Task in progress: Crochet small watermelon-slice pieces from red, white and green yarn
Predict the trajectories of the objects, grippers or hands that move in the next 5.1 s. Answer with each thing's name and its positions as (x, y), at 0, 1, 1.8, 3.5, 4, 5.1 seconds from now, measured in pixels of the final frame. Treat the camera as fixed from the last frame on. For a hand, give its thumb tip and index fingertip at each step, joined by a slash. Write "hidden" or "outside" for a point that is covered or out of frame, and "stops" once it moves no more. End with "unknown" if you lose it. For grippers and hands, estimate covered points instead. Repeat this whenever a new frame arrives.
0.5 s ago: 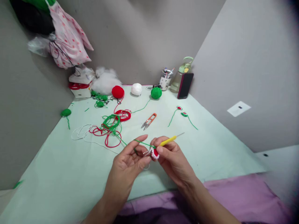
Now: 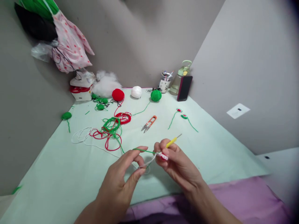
yellow crochet hook: (171, 142) (181, 151) (185, 167) (167, 153) (175, 149) (180, 193)
red and white crochet piece: (163, 157) (160, 167) (152, 169) (164, 181) (159, 166) (149, 161)
green working yarn strand: (144, 151) (153, 146) (140, 157) (141, 162) (147, 151) (138, 149)
white yarn strand: (149, 162) (145, 162) (139, 181) (146, 184) (146, 173) hidden
left hand: (144, 165)/(148, 155) (144, 156)/(150, 143) (140, 154)/(142, 142) (131, 154)/(131, 175) (144, 151)/(151, 146) (147, 157)/(137, 138)
right hand: (163, 150)/(163, 149) (160, 163)/(164, 161) (154, 167)/(150, 169) (163, 172)/(160, 171) (161, 162)/(161, 160) (154, 173)/(149, 165)

